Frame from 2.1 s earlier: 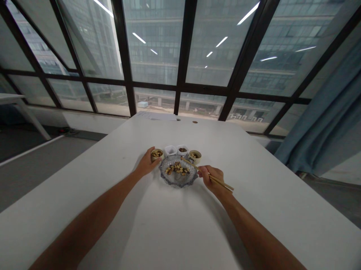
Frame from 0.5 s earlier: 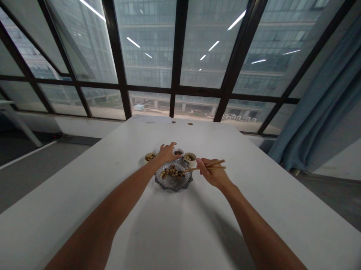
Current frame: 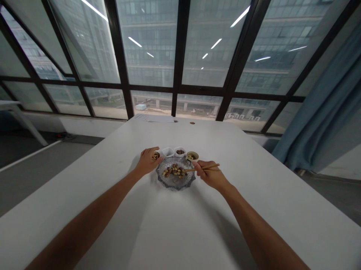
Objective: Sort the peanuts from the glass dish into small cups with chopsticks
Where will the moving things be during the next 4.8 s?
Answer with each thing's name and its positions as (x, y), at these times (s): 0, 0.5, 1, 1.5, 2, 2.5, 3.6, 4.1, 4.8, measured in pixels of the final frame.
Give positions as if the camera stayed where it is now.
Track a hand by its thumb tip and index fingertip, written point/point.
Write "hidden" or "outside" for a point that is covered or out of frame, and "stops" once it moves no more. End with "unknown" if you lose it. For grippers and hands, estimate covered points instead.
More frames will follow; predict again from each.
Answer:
pair of wooden chopsticks: (202, 168) (214, 160) (218, 170) (179, 155) (193, 167) (196, 164) (222, 161) (196, 167) (206, 159)
left hand: (161, 157)/(159, 150) (155, 161)/(149, 151) (156, 163)/(150, 152) stops
right hand: (192, 163)/(197, 174) (215, 148)/(209, 160) (209, 159)/(206, 166) (173, 148)/(172, 157) (183, 161)/(186, 173) (189, 156)/(189, 165) (213, 152)/(209, 160) (186, 163)/(191, 172) (206, 150)/(204, 160)

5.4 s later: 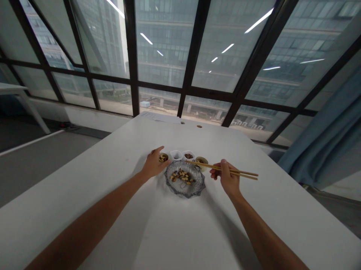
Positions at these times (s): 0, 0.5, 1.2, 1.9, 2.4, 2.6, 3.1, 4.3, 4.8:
pair of wooden chopsticks: (226, 170) (228, 163) (222, 166) (211, 173) (216, 173) (219, 170) (225, 164) (210, 177) (220, 171)
left hand: (170, 160)/(164, 148) (177, 159)/(179, 144) (188, 160)/(189, 145) (166, 156)/(164, 149) (158, 159)/(156, 151) (160, 160)/(157, 153) (162, 165)/(158, 153) stops
right hand: (222, 159)/(215, 166) (233, 155)/(224, 161) (222, 158)/(214, 161) (201, 167)/(205, 177) (204, 166)/(208, 178) (212, 162)/(211, 172) (228, 152)/(220, 163) (201, 171)/(208, 183) (213, 162)/(210, 172)

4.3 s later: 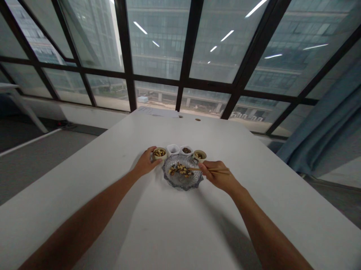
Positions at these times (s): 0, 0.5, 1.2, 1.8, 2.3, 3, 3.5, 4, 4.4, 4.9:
pair of wooden chopsticks: (208, 170) (217, 163) (222, 159) (227, 160) (218, 160) (213, 168) (213, 170) (223, 160) (224, 159) (216, 168)
left hand: (161, 160)/(156, 148) (161, 159)/(157, 148) (160, 159)/(155, 145) (189, 154)/(188, 140) (189, 155)/(189, 138) (177, 152)/(175, 144) (160, 158)/(156, 147) stops
right hand: (198, 163)/(205, 176) (210, 154)/(208, 164) (228, 148)/(218, 156) (230, 150)/(220, 156) (212, 153)/(208, 157) (201, 163)/(205, 175) (202, 164)/(207, 176) (219, 150)/(213, 161) (225, 148)/(221, 158) (207, 159)/(202, 169)

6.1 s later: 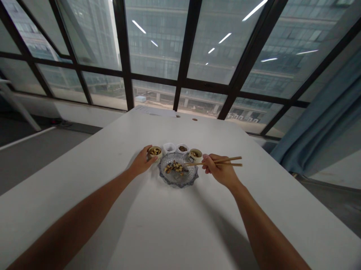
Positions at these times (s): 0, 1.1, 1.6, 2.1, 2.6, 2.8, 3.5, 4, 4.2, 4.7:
pair of wooden chopsticks: (213, 163) (204, 166) (212, 159) (230, 159) (217, 162) (205, 167) (196, 180) (211, 164) (204, 166) (205, 166)
left hand: (156, 157)/(152, 147) (158, 157)/(153, 146) (158, 157)/(154, 146) (158, 157)/(154, 147) (158, 157)/(154, 147) (158, 157)/(154, 147) (157, 157)/(154, 147) (158, 156)/(154, 146) (160, 155)/(158, 146) (172, 152)/(169, 143)
right hand: (203, 155)/(202, 165) (196, 161)/(198, 171) (213, 149)/(208, 159) (227, 149)/(218, 156) (208, 153)/(205, 162) (197, 161)/(199, 171) (185, 173)/(188, 177) (203, 156)/(200, 166) (195, 162)/(198, 173) (197, 159)/(197, 169)

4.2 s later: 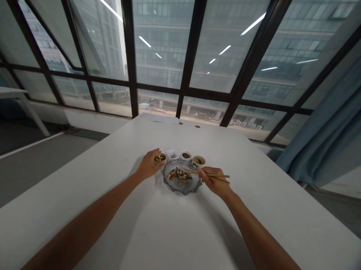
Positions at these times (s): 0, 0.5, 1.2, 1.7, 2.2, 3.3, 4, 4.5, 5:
pair of wooden chopsticks: (206, 174) (208, 173) (213, 167) (220, 176) (188, 164) (209, 170) (222, 171) (216, 172) (216, 171)
left hand: (163, 162)/(161, 153) (174, 159)/(172, 150) (176, 159)/(173, 147) (164, 164)/(162, 151) (163, 167)/(161, 151) (162, 162)/(159, 152) (187, 160)/(184, 147) (189, 159)/(188, 145) (187, 159)/(185, 148)
right hand: (198, 169)/(201, 180) (200, 166)/(199, 177) (216, 156)/(209, 166) (210, 165)/(203, 173) (182, 160)/(181, 167) (209, 160)/(203, 169) (215, 161)/(210, 167) (207, 163)/(203, 165) (205, 165)/(206, 176)

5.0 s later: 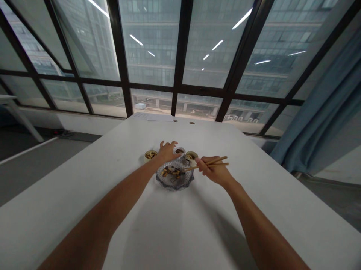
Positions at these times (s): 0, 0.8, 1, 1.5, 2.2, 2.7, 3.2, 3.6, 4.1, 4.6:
pair of wooden chopsticks: (206, 165) (208, 166) (210, 165) (206, 170) (204, 167) (199, 172) (212, 160) (219, 169) (199, 157) (200, 165)
left hand: (181, 155)/(178, 145) (158, 157)/(157, 149) (159, 157)/(159, 151) (160, 158)/(162, 155) (162, 158)/(162, 157) (168, 159)/(165, 149) stops
right hand: (195, 159)/(198, 170) (196, 162)/(200, 173) (200, 160)/(203, 171) (194, 165)/(199, 176) (195, 163)/(198, 173) (188, 168)/(196, 179) (212, 150)/(207, 159) (206, 158)/(203, 164) (190, 150)/(188, 157) (191, 157)/(192, 169)

